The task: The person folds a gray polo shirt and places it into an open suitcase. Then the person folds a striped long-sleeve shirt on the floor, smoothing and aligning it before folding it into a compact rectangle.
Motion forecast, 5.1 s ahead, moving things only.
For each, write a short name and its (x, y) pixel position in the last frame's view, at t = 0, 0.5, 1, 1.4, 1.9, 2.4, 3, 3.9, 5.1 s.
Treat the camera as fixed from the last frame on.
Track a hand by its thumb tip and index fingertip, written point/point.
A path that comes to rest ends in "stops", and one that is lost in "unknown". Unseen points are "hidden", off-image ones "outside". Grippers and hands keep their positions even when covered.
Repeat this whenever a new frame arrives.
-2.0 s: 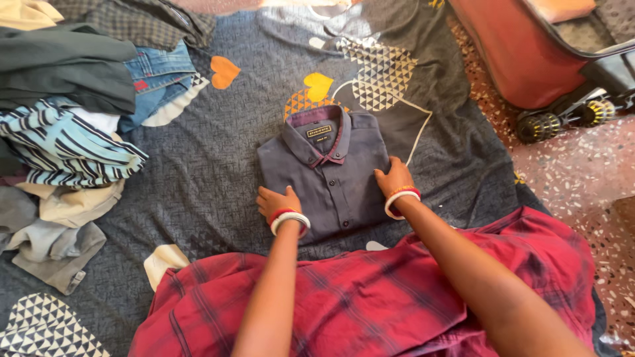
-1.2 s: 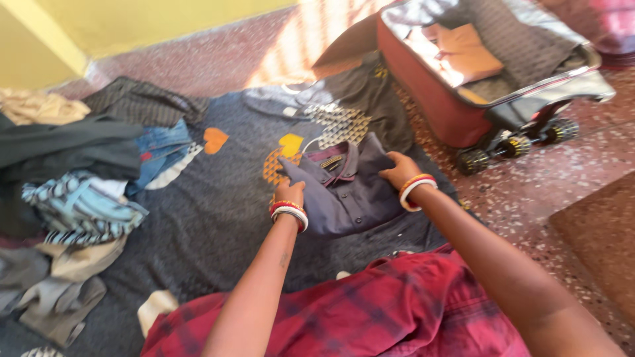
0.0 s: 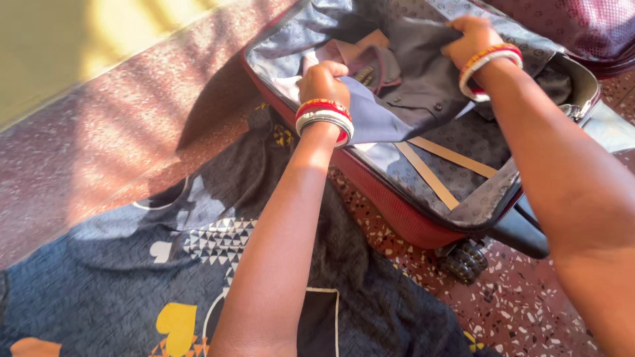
folded gray collared shirt: (402, 89) (381, 103) (385, 104) (392, 98) (381, 87) (368, 91) (397, 119) stops
red wheeled suitcase: (427, 119) (427, 119) (427, 119) (427, 119) (427, 119) (427, 119) (415, 119) (436, 142) (419, 140)
left hand: (334, 79)/(342, 69) (338, 115)/(334, 111) (328, 88)/(321, 87) (316, 89)/(308, 89) (315, 69)/(307, 66) (358, 99)/(335, 79) (444, 173)/(422, 167) (450, 208)/(425, 183) (436, 217)/(424, 182)
right hand: (445, 51)/(451, 26) (429, 75)/(440, 45) (445, 109)/(452, 110) (454, 94)/(454, 102) (455, 60)/(465, 49) (415, 61)/(439, 41) (480, 158)/(488, 148) (554, 114)/(571, 98) (624, 58)/(634, 52)

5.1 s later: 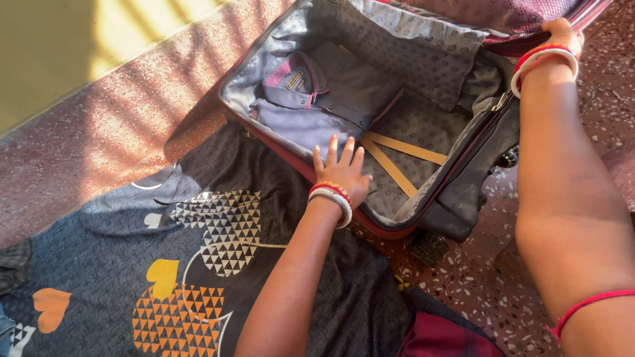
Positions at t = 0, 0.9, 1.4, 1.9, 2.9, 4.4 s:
red wheeled suitcase: (372, 114) (373, 119) (367, 150) (377, 146) (362, 133) (362, 105)
left hand: (368, 178)/(359, 148) (419, 220)/(394, 218) (407, 280)/(392, 262) (412, 261)/(379, 245) (394, 244)/(359, 202) outside
right hand: (550, 21)/(563, 15) (555, 19)/outside unknown

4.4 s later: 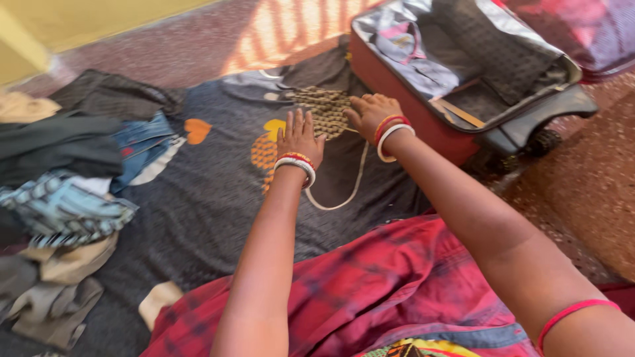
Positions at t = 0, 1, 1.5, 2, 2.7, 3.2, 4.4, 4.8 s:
striped long-sleeve shirt: (69, 208) (69, 208) (69, 208) (78, 211) (26, 223) (130, 227) (310, 210) (285, 199)
left hand: (323, 137)/(306, 112) (142, 255)/(110, 236) (126, 263)/(93, 253) (130, 241)/(98, 226) (71, 230)/(45, 213) (68, 169)/(57, 148) (231, 184)/(237, 172) (195, 160)/(203, 151)
right hand: (346, 112)/(354, 99) (155, 248)/(155, 218) (129, 248)/(123, 223) (140, 219)/(136, 195) (71, 217)/(79, 208) (127, 176)/(113, 146) (343, 150)/(341, 149) (314, 126)/(320, 107)

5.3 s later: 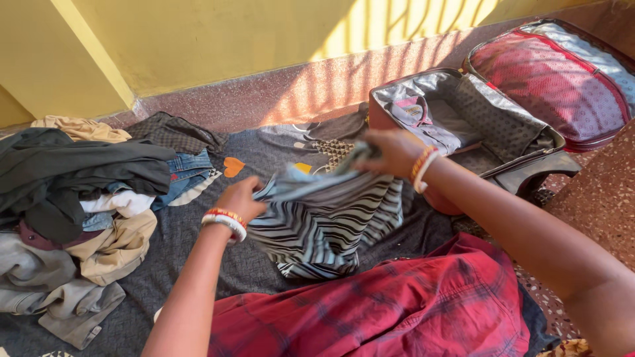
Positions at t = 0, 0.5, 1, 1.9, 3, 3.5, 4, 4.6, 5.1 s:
striped long-sleeve shirt: (327, 218) (309, 217) (299, 180) (292, 149) (231, 196) (260, 179) (310, 214) (296, 201) (298, 200)
left hand: (266, 203)/(261, 184) (221, 196)/(225, 189) (200, 177)/(190, 165) (110, 119)/(110, 121) (57, 145)/(73, 144) (188, 42)/(197, 33) (316, 204)/(312, 195) (276, 258)/(271, 239) (273, 252)/(272, 246)
right hand: (361, 163)/(373, 148) (411, 149)/(401, 140) (410, 77)/(402, 69) (389, 38)/(392, 46) (286, 89)/(281, 97) (334, 115)/(326, 119) (358, 214)/(360, 209) (332, 244)/(338, 230) (349, 243)/(346, 229)

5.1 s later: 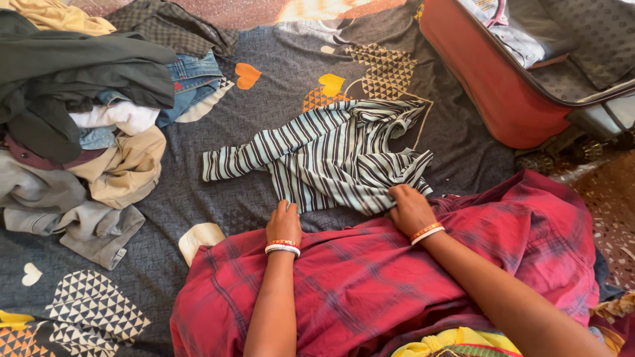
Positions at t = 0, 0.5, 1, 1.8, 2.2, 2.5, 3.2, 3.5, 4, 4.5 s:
striped long-sleeve shirt: (332, 157) (328, 153) (325, 154) (320, 176) (316, 177) (316, 172) (257, 44) (289, 130) (307, 151) (317, 150)
left hand: (297, 215)/(295, 209) (299, 218)/(295, 204) (280, 196)/(280, 194) (267, 232)/(254, 218) (233, 230)/(231, 224) (225, 226)/(227, 219) outside/(2, 69) (166, 222)/(179, 214) (263, 222)/(258, 223) (274, 252)/(262, 234)
right hand: (392, 207)/(390, 191) (417, 166)/(417, 158) (408, 158)/(409, 155) (407, 207)/(405, 192) (400, 214)/(401, 197) (404, 196)/(399, 180) outside (441, 110)/(430, 107) (426, 180)/(414, 173) (440, 165)/(434, 152)

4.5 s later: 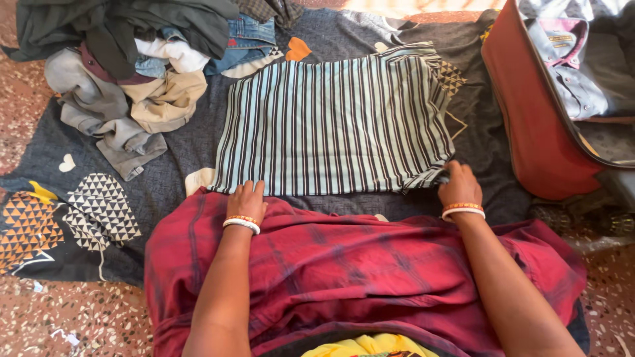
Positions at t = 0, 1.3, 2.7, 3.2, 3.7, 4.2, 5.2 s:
striped long-sleeve shirt: (335, 127) (332, 117) (327, 133) (325, 135) stops
left hand: (265, 205)/(260, 186) (228, 169)/(231, 167) (289, 174)/(281, 160) (270, 192)/(255, 188) (260, 209)/(239, 208) (294, 195)/(277, 184) (280, 183)/(265, 166)
right hand: (447, 183)/(446, 169) (373, 176)/(369, 173) (370, 171)/(383, 153) (342, 211)/(348, 185) (348, 243)/(338, 210) (344, 214)/(346, 192) (287, 205)/(290, 196)

